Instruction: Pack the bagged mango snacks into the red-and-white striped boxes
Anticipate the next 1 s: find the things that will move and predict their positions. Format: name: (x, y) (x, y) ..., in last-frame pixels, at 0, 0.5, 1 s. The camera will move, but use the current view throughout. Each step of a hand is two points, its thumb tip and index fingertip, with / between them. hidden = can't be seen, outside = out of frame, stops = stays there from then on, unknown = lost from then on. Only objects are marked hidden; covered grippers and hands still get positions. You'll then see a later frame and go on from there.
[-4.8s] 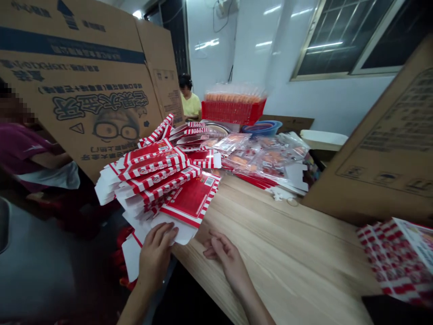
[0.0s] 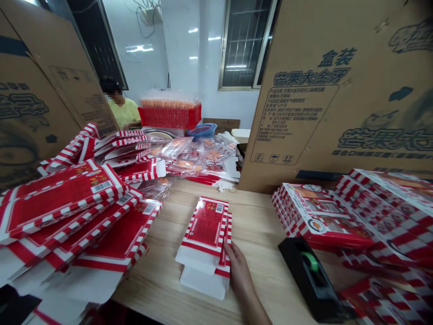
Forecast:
red-and-white striped box: (214, 262) (213, 263) (231, 234)
right hand: (224, 241)/(220, 238) (224, 242)/(220, 238) (233, 241)/(234, 229)

